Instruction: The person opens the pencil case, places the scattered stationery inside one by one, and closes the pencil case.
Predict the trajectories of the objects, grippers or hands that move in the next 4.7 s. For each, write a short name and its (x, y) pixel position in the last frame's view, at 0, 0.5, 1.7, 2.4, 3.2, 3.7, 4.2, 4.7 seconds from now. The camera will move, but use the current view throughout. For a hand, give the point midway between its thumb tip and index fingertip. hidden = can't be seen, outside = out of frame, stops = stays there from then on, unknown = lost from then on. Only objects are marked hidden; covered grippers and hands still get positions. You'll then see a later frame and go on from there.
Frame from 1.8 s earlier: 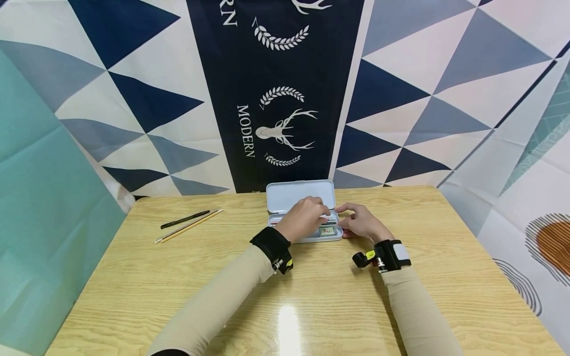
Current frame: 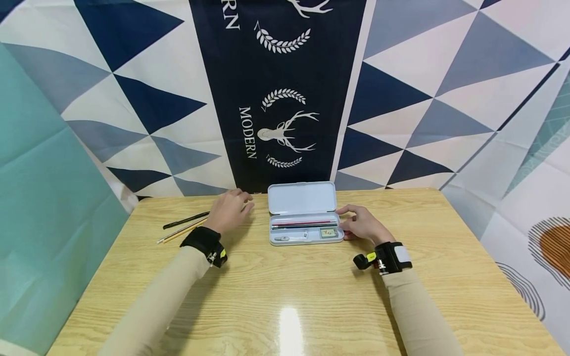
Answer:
left hand: (261, 203) (235, 202) (194, 206) (191, 222) (191, 224) (191, 225) (192, 221) (189, 214)

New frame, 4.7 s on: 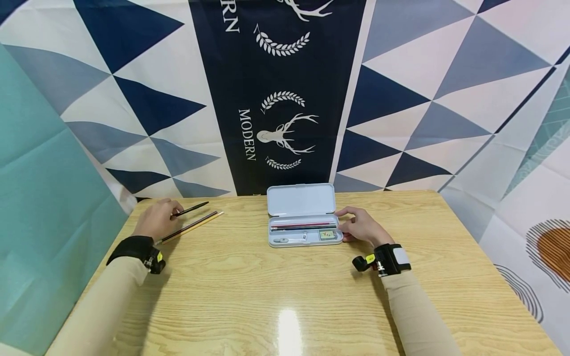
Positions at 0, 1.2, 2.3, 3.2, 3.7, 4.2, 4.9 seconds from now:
black pen: (183, 212) (215, 212) (252, 229) (268, 220) (277, 215) (288, 211) (296, 211)
left hand: (188, 215) (217, 215) (252, 231) (269, 222) (278, 216) (290, 213) (299, 212)

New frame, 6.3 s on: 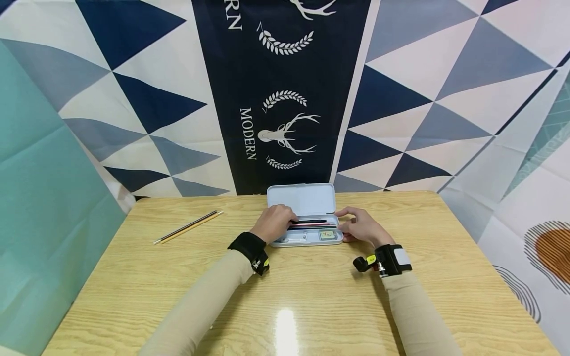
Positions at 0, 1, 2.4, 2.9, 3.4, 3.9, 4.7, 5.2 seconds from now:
left hand: (305, 222) (303, 210) (251, 207) (223, 210) (202, 217) (191, 220) (194, 229) (194, 229)

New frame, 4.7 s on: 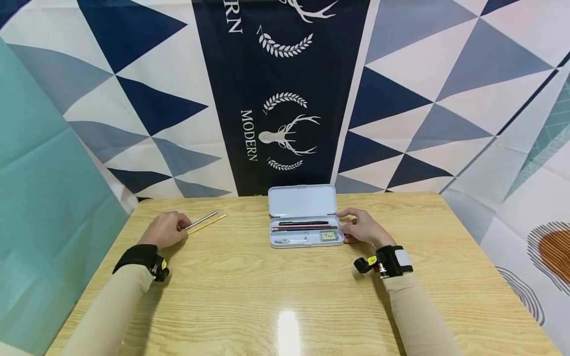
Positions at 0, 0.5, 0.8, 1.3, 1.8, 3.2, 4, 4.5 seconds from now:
silver-gray pencil: (189, 226) (187, 227) (188, 227) (189, 226) (189, 219) (202, 212) (232, 221) (248, 228)
left hand: (196, 230) (196, 230) (196, 230) (197, 227) (198, 219) (211, 212) (238, 217) (254, 225)

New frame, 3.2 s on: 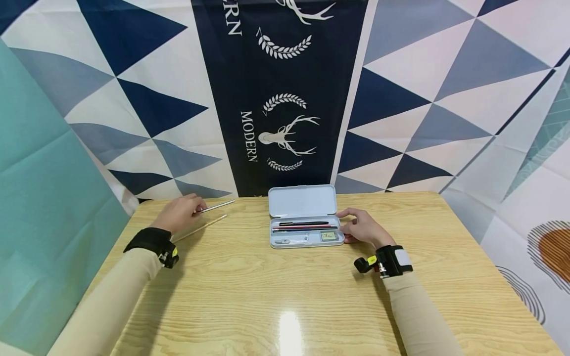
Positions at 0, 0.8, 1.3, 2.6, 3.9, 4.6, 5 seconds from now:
silver-gray pencil: (202, 211) (230, 216) (248, 225) (277, 221) (302, 226) (304, 228) (307, 228)
left hand: (211, 213) (239, 217) (254, 226) (275, 221) (308, 226) (311, 229) (313, 228)

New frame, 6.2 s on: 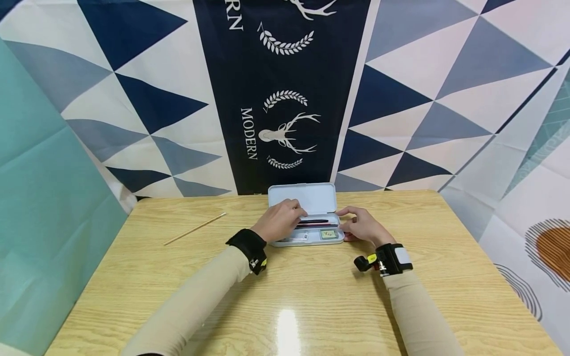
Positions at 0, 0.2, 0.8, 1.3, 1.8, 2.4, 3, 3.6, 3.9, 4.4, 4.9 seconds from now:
left hand: (312, 218) (309, 215) (283, 211) (261, 211) (241, 206) (218, 213) (204, 218) (206, 229) stops

